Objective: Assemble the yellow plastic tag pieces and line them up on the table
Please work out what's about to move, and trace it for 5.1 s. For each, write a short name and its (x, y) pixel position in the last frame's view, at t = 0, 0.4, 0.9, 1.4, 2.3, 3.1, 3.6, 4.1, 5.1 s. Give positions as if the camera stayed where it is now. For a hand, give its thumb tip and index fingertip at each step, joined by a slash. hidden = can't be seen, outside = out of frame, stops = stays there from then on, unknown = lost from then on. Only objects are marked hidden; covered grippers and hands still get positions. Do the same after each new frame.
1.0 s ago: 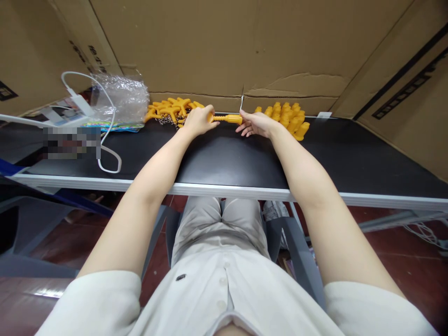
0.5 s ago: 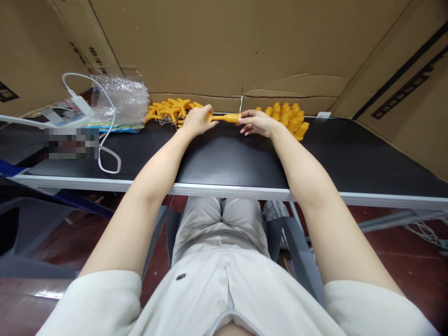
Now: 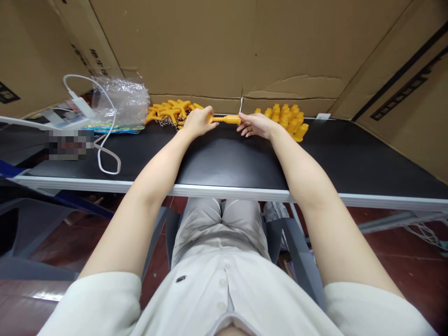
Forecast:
yellow T-handle corkscrew: (214, 119) (214, 119) (214, 119) (238, 116) (257, 114) stops
yellow plastic sleeve: (233, 119) (233, 120) (234, 118) (241, 123) (258, 121) stops
yellow T-handle corkscrew: hidden hidden hidden hidden hidden (191, 114) (195, 113) (205, 115) (214, 129)
yellow plastic sleeve: hidden hidden hidden hidden hidden hidden (244, 127) (240, 126) (232, 124)
left hand: (214, 125)/(212, 115) (214, 125)/(212, 116) (214, 126)/(213, 115) (210, 123)/(212, 115) (207, 123)/(210, 123) (194, 125)/(195, 122) (194, 119)/(196, 118) (202, 112)/(201, 109) (219, 110)/(213, 128)
right hand: (234, 111)/(238, 122) (237, 116)/(237, 122) (238, 115)/(237, 116) (240, 129)/(236, 123) (255, 125)/(249, 123) unknown

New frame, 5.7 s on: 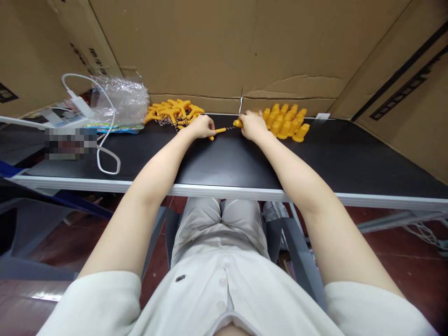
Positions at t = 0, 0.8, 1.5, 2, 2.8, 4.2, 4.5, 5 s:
yellow T-handle corkscrew: (216, 133) (215, 119) (212, 122) (212, 120) (213, 119) (215, 120) stops
left hand: (213, 134)/(212, 134) (214, 121)/(215, 119) (207, 128)/(208, 120) (209, 126)/(210, 118) (210, 126)/(211, 117) (217, 129)/(214, 116) (219, 128)/(217, 113) (220, 125)/(216, 113)
right hand: (243, 126)/(237, 122) (233, 121)/(229, 117) (230, 130)/(232, 118) (228, 115)/(235, 124) (236, 112)/(237, 125) (229, 129)/(233, 126) (226, 122)/(234, 125) (227, 123)/(237, 119)

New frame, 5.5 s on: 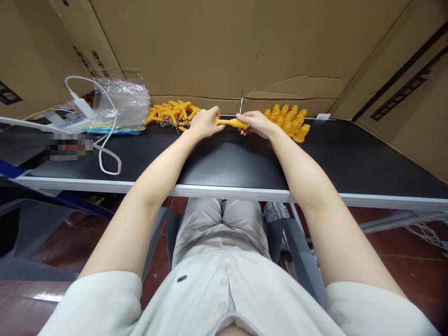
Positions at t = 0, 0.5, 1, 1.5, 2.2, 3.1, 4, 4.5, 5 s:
yellow T-handle corkscrew: (219, 121) (218, 119) (220, 119) (217, 117) (223, 112) (250, 107) (257, 112) stops
yellow plastic sleeve: (239, 123) (240, 120) (241, 121) (238, 120) (240, 112) (252, 116) (259, 121) stops
yellow plastic sleeve: hidden hidden hidden hidden hidden hidden (273, 133) (264, 131) (244, 127)
right hand: (227, 117)/(237, 123) (226, 120)/(238, 120) (232, 119)/(235, 122) (230, 121)/(232, 117) (236, 107)/(238, 105) (251, 122)/(243, 118) (260, 107)/(268, 108) (257, 122)/(257, 120) (245, 124)/(242, 119)

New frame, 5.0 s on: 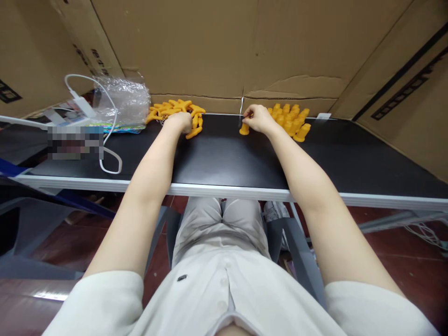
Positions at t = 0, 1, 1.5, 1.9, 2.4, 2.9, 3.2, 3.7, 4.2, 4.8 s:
yellow T-handle corkscrew: (181, 119) (212, 103) (212, 101) (215, 103) (212, 114) (213, 120) (210, 117) (213, 119) (214, 121) (214, 123)
yellow plastic sleeve: (245, 127) (243, 123) (236, 123) (234, 122) (233, 122) (233, 122) (229, 118) (235, 119) (235, 121) (234, 123)
left hand: (203, 130)/(199, 117) (215, 108)/(216, 105) (218, 105)/(217, 102) (221, 110)/(221, 106) (217, 118)/(211, 99) (206, 126)/(213, 114) (205, 124)/(208, 114) (210, 126)/(212, 117) (211, 127)/(213, 120) (212, 130)/(212, 122)
right hand: (245, 123)/(242, 119) (240, 130)/(240, 123) (238, 128)/(233, 123) (236, 127)/(233, 122) (235, 126)/(231, 122) (232, 128)/(228, 115) (229, 126)/(232, 118) (237, 102)/(233, 128) (239, 112)/(236, 126) (236, 101)/(231, 128)

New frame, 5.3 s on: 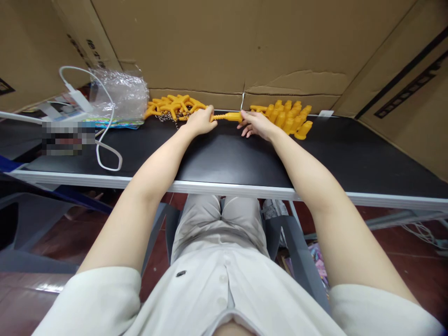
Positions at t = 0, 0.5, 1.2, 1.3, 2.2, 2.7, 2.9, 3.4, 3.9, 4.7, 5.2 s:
yellow T-handle corkscrew: (214, 118) (216, 116) (215, 117) (216, 116) (216, 117) (216, 117) (216, 117) (216, 117) (228, 98) (250, 108) (250, 109)
yellow plastic sleeve: (234, 117) (236, 116) (236, 117) (237, 117) (236, 117) (236, 117) (237, 117) (236, 116) (251, 102) (252, 117) (252, 120)
left hand: (214, 125)/(213, 115) (217, 123)/(214, 114) (218, 123)/(215, 113) (219, 123)/(216, 113) (220, 122)/(215, 113) (220, 122)/(215, 113) (220, 122)/(215, 113) (217, 124)/(216, 113) (218, 113)/(216, 93) (216, 119)/(215, 104) (215, 119)/(216, 109)
right hand: (234, 107)/(237, 119) (236, 108)/(242, 118) (236, 106)/(241, 118) (236, 103)/(240, 118) (234, 110)/(240, 116) (236, 104)/(241, 118) (235, 104)/(240, 117) (235, 104)/(238, 114) (248, 89)/(251, 99) (249, 123)/(249, 113) (262, 107)/(264, 104)

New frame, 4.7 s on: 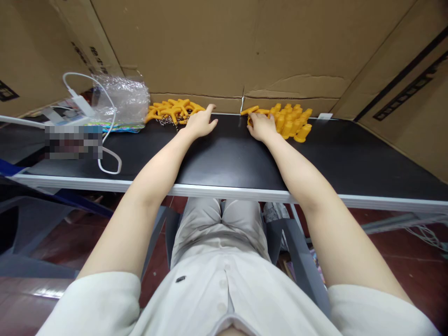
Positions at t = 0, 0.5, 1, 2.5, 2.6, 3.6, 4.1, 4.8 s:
yellow T-handle corkscrew: hidden hidden hidden (172, 95) (180, 97) (218, 111) (216, 119) (215, 115)
yellow plastic sleeve: hidden hidden (274, 134) (245, 124) (243, 124) (241, 121) (240, 119) (240, 115)
left hand: (216, 122)/(214, 108) (214, 122)/(215, 112) (212, 124)/(216, 124) (191, 98)/(184, 95) (204, 94)/(196, 94) (220, 116)/(219, 102) (213, 128)/(216, 118) (214, 122)/(217, 113)
right hand: (248, 126)/(248, 116) (260, 110)/(263, 107) (264, 130)/(269, 131) (240, 135)/(240, 126) (240, 133)/(239, 126) (237, 129)/(235, 122) (234, 128)/(236, 115) (236, 99)/(239, 124)

